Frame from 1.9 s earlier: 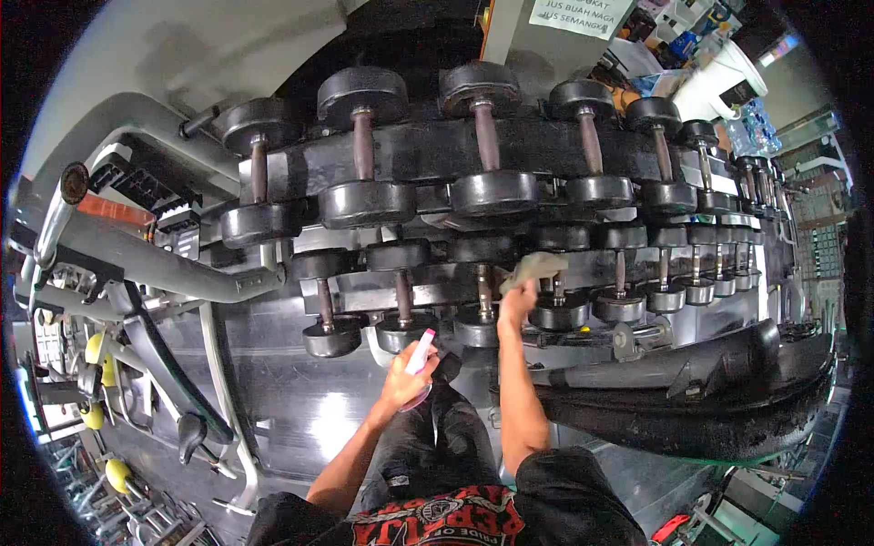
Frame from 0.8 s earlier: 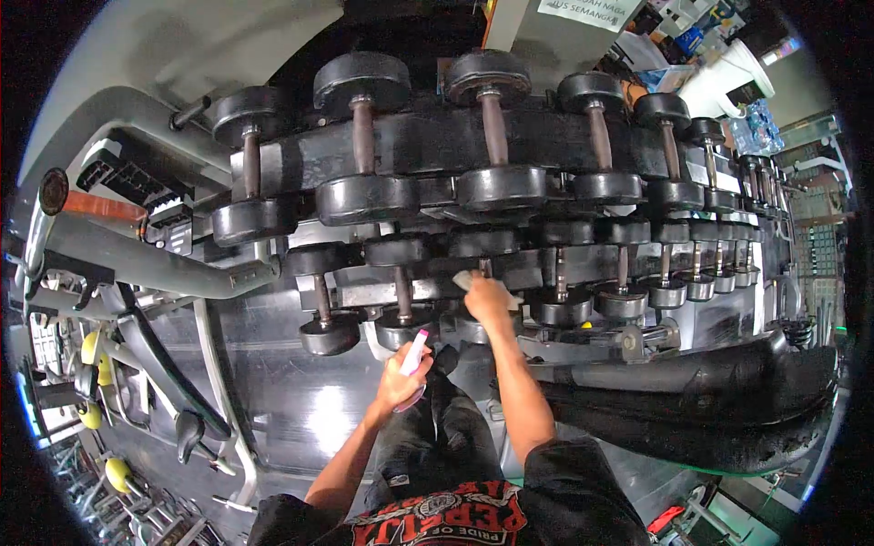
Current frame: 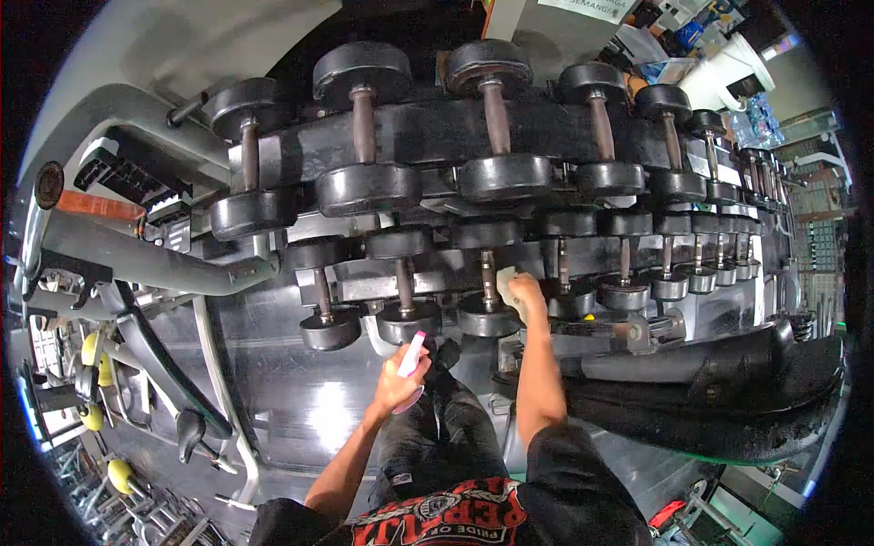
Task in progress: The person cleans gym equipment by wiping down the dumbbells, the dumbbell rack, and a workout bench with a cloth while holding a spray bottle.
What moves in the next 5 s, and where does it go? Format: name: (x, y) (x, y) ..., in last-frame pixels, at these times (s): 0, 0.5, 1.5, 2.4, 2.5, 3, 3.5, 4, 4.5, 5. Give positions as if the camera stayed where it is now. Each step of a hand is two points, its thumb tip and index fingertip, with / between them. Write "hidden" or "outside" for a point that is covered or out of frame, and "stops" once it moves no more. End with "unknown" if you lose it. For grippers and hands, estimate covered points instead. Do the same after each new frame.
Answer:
pink and white spray bottle: (408, 367) (405, 371) (416, 370) (424, 388) (423, 389) (398, 397) (377, 421) (379, 429) (381, 429) (385, 434)
beige cloth: (509, 287) (516, 280) (451, 291) (526, 295) (527, 295) (481, 315) (462, 314) (490, 330) (459, 347) (465, 330)
left hand: (429, 362)/(424, 354) (423, 366)/(420, 357) (433, 365)/(430, 357) (442, 383)/(439, 376) (441, 384)/(438, 378) (418, 394)/(415, 386) (394, 421)/(392, 415) (396, 432)/(393, 425) (397, 432)/(394, 425) unknown
right hand: (512, 278)/(515, 279) (516, 272)/(528, 263) (452, 296)/(451, 294) (533, 306)/(542, 294) (535, 306)/(542, 296) (472, 339)/(469, 323) (460, 335)/(455, 323) (503, 324)/(501, 318) (477, 347)/(472, 337) (477, 329)/(476, 323)

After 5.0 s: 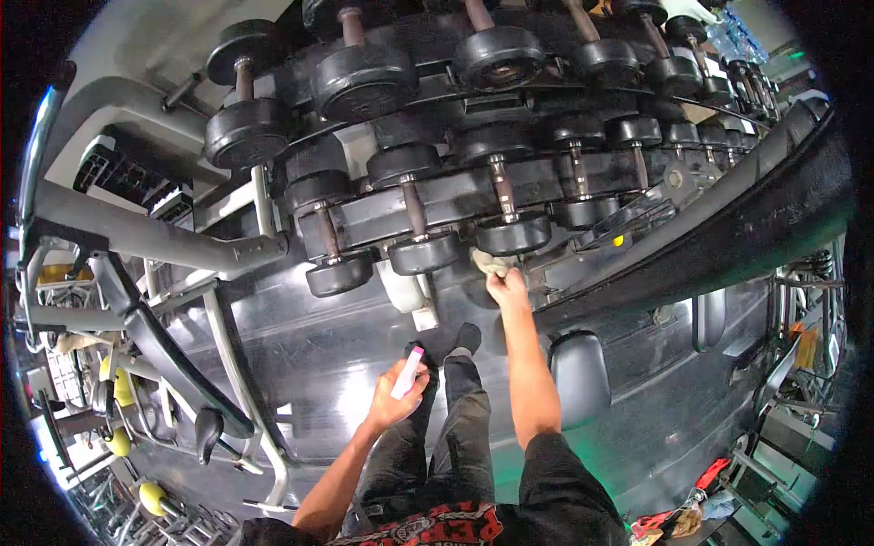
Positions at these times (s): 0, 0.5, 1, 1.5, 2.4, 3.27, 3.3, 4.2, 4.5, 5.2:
pink and white spray bottle: (408, 377) (415, 382) (426, 392) (417, 448) (607, 541) hidden hidden (765, 424) (713, 428) (709, 435)
beige cloth: (488, 262) (495, 259) (514, 269) (527, 363) (716, 415) (803, 379) (805, 378) hidden hidden hidden
right hand: (501, 259)/(499, 253) (519, 234)/(513, 229) (526, 276)/(523, 262) (569, 372)/(542, 344) (737, 425)/(735, 392) (812, 402)/(816, 364) (814, 400)/(818, 363) unknown

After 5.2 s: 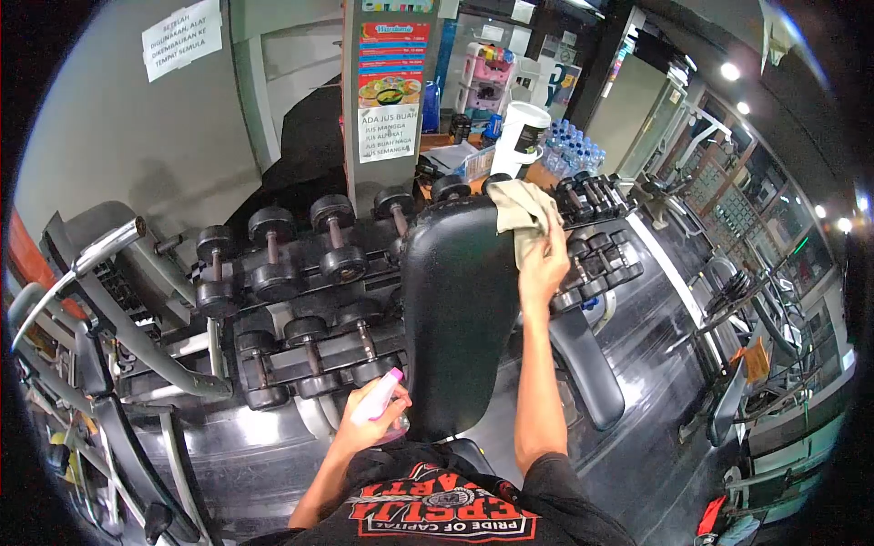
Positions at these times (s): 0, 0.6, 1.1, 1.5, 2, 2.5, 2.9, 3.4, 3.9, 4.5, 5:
pink and white spray bottle: (384, 401) (385, 408) (379, 420) (374, 424) (370, 427) (364, 428) (361, 420) (360, 421) (360, 436) (358, 441) (367, 433)
beige cloth: (523, 213) (437, 252) (485, 246) (501, 271) (410, 299) (511, 287) (413, 329) (508, 308) (546, 293) (469, 264) (460, 257)
left hand: (406, 403)/(405, 397) (407, 409)/(406, 404) (402, 421)/(400, 415) (397, 427)/(395, 420) (395, 432)/(395, 424) (385, 433)/(385, 426) (384, 423)/(384, 418) (382, 424)/(383, 418) (383, 440)/(381, 434) (379, 443)/(379, 436) (387, 436)/(388, 430)
right hand: (545, 237)/(549, 208) (449, 288)/(442, 273) (486, 287)/(482, 261) (511, 292)/(506, 278) (419, 328)/(407, 321) (523, 307)/(531, 284) (433, 355)/(420, 347) (527, 315)/(517, 305) (552, 306)/(564, 295) (520, 231)/(527, 209) (456, 243)/(503, 204)

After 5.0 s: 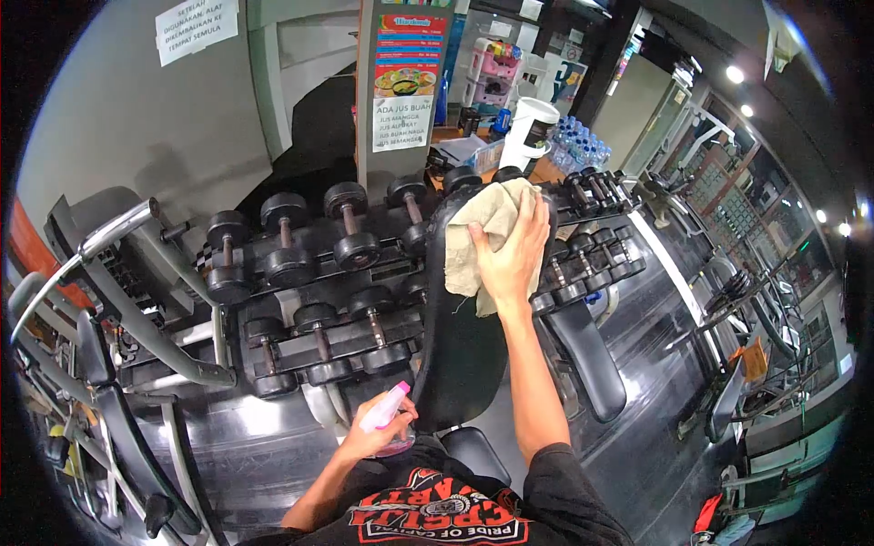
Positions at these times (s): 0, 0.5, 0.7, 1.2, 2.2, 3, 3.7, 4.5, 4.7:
pink and white spray bottle: (389, 414) (402, 404) (407, 393) (415, 381) (403, 376) (414, 376) (406, 389) (405, 422) (404, 433)
beige cloth: (486, 239) (484, 227) (485, 227) (539, 297) (544, 282) (530, 281) (479, 306) (481, 301) (464, 295)
left hand: (410, 416)/(410, 411) (422, 408)/(424, 402) (428, 397)/(429, 389) (436, 384)/(438, 378) (423, 378)/(427, 370) (435, 380)/(436, 374) (427, 394)/(428, 388) (426, 420)/(424, 413) (424, 431)/(423, 421)
right hand: (483, 226)/(528, 190) (451, 219)/(437, 197) (504, 203)/(488, 178) (542, 261)/(534, 252) (547, 276)/(553, 255) (533, 291)/(549, 262) (472, 314)/(467, 293) (475, 318)/(487, 288) (460, 313)/(471, 280)

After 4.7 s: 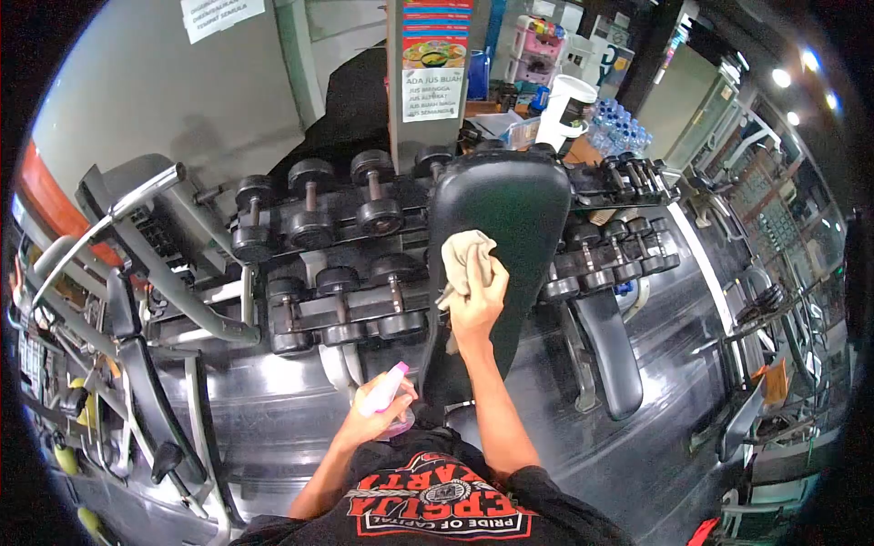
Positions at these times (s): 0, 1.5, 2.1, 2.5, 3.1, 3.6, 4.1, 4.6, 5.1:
pink and white spray bottle: (388, 397) (355, 382) (393, 388) (401, 391) (402, 391) (400, 385) (391, 390) (381, 391) (363, 391)
beige cloth: (466, 263) (545, 267) (530, 208) (421, 211) (497, 289) (474, 265) (449, 338) (430, 329) (425, 278)
left hand: (408, 398)/(409, 388) (378, 383)/(378, 377) (415, 391)/(416, 386) (424, 393)/(425, 386) (425, 394)/(425, 387) (422, 383)/(422, 375) (411, 386)/(410, 380) (400, 389)/(399, 382) (380, 385)/(380, 378)
right hand: (462, 282)/(472, 249) (560, 243)/(568, 242) (530, 169)/(531, 149) (427, 221)/(418, 191) (505, 293)/(518, 265) (482, 281)/(494, 245) (454, 358)/(451, 326) (440, 344)/(431, 318) (440, 297)/(431, 263)

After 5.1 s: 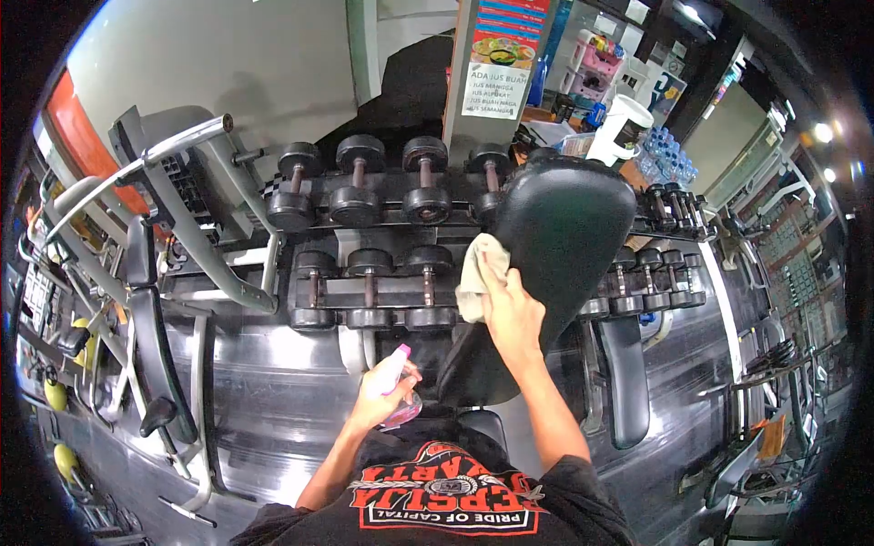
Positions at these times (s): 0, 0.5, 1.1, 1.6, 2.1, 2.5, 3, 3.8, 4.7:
pink and white spray bottle: (393, 382) (392, 383) (418, 382) (414, 386) (417, 384) (430, 377) (433, 379) (433, 383) (461, 390)
beige cloth: (481, 274) (457, 352) (522, 292) (555, 314) (520, 332) (562, 315) (524, 345) (540, 346) (554, 353)
left hand: (413, 378)/(414, 372) (411, 380)/(411, 364) (438, 386)/(439, 378) (436, 390)/(437, 382) (439, 388)/(441, 379) (453, 383)/(455, 374) (457, 386)/(459, 376) (456, 389)/(458, 381) (482, 400)/(485, 395)
right hand: (491, 297)/(490, 260) (461, 360)/(455, 341) (525, 313)/(546, 278) (553, 320)/(586, 294) (517, 344)/(537, 316) (566, 316)/(591, 292) (524, 354)/(540, 331) (540, 352)/(557, 328) (565, 354)/(576, 335)

